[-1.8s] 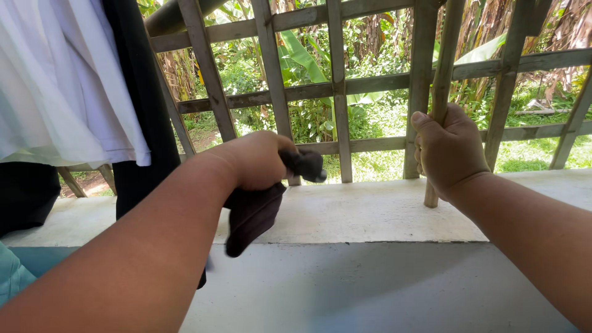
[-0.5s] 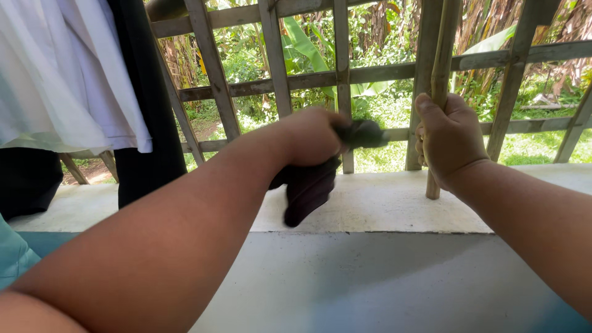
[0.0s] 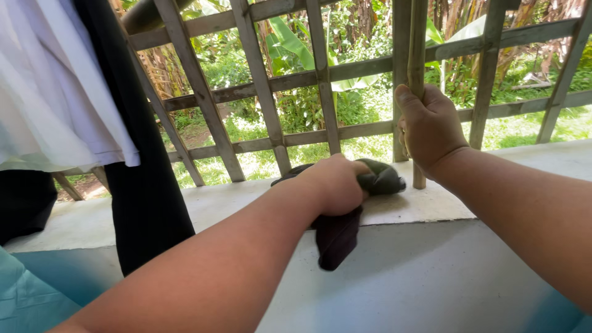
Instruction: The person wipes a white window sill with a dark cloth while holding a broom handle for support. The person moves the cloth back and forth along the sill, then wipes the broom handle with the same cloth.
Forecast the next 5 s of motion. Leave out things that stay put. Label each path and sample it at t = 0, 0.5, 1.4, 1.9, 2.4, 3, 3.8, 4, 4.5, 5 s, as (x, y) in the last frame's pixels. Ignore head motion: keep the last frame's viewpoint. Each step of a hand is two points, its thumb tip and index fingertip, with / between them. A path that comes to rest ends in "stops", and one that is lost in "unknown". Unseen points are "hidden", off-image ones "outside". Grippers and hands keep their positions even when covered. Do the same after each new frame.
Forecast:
dark cloth: (339, 225) (256, 232) (318, 247) (313, 199) (331, 297) outside hidden hidden hidden hidden
fan-shaped broom with wooden handle: (418, 42) (422, 32) (416, 24) (395, 25) (321, 39) outside hidden hidden hidden hidden
left hand: (361, 197)/(370, 176) (262, 200)/(272, 183) (344, 193)/(326, 187) (308, 132)/(308, 140) (349, 218)/(310, 172) outside unknown
right hand: (401, 89)/(399, 102) (403, 89)/(405, 106) (407, 84)/(407, 93) (383, 117)/(385, 130) outside/(299, 321) outside unknown

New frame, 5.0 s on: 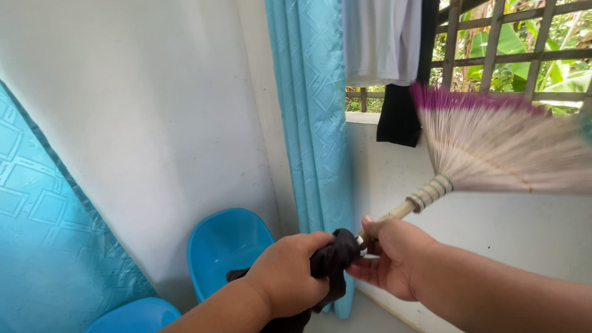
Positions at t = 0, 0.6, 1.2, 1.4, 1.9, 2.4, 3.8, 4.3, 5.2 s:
dark cloth: (331, 265) (376, 227) (471, 138) (482, 137) (459, 208) (400, 289) (497, 166) (555, 129) (497, 248)
fan-shaped broom with wooden handle: (388, 220) (421, 129) (508, 4) outside (491, 131) (444, 215) outside outside (536, 143)
left hand: (330, 280)/(337, 250) (378, 218)/(371, 184) (477, 116)/(465, 74) (488, 105)/(475, 60) (456, 196)/(451, 164) (394, 288)/(394, 250) (494, 136)/(471, 112) (561, 90)/(538, 70) (499, 232)/(489, 206)
right hand: (367, 219)/(360, 237) (400, 131)/(396, 145) (477, 30)/(468, 34) (499, 11)/(483, 23) (468, 137)/(462, 152) (422, 223)/(414, 239) (486, 57)/(483, 30) (548, 14)/outside (507, 179)/(504, 167)

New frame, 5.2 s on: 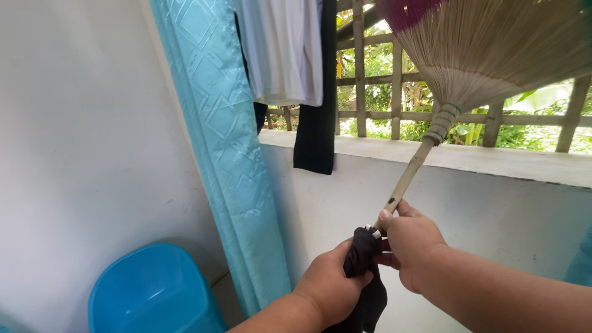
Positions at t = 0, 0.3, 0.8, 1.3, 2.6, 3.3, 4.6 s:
dark cloth: (370, 294) (331, 328) outside (267, 327) (382, 164) (344, 285) (270, 314)
fan-shaped broom with wooden handle: (406, 178) (380, 211) (332, 260) (305, 176) (387, 19) (386, 172) (323, 144)
left hand: (370, 277)/(367, 245) (331, 311)/(332, 276) outside/(266, 317) (265, 306)/(265, 267) (384, 125)/(363, 70) (353, 264)/(360, 207) (267, 290)/(264, 238)
right hand: (383, 216)/(388, 200) (354, 248)/(345, 248) (302, 290)/(290, 302) (290, 207)/(283, 213) (378, 59)/(370, 68) (363, 200)/(357, 208) (301, 179)/(300, 184)

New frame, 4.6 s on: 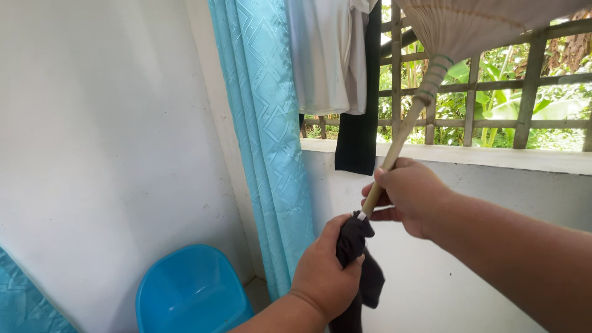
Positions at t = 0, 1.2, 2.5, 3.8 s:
dark cloth: (364, 276) (469, 155) (328, 301) (426, 226)
fan-shaped broom with wooden handle: (400, 139) (467, 9) (381, 229) (430, 111)
left hand: (360, 256)/(352, 216) (462, 127)/(441, 91) (331, 316)/(339, 277) (416, 196)/(410, 153)
right hand: (378, 169)/(373, 174) (448, 72)/(440, 65) (352, 256)/(350, 268) (419, 130)/(408, 130)

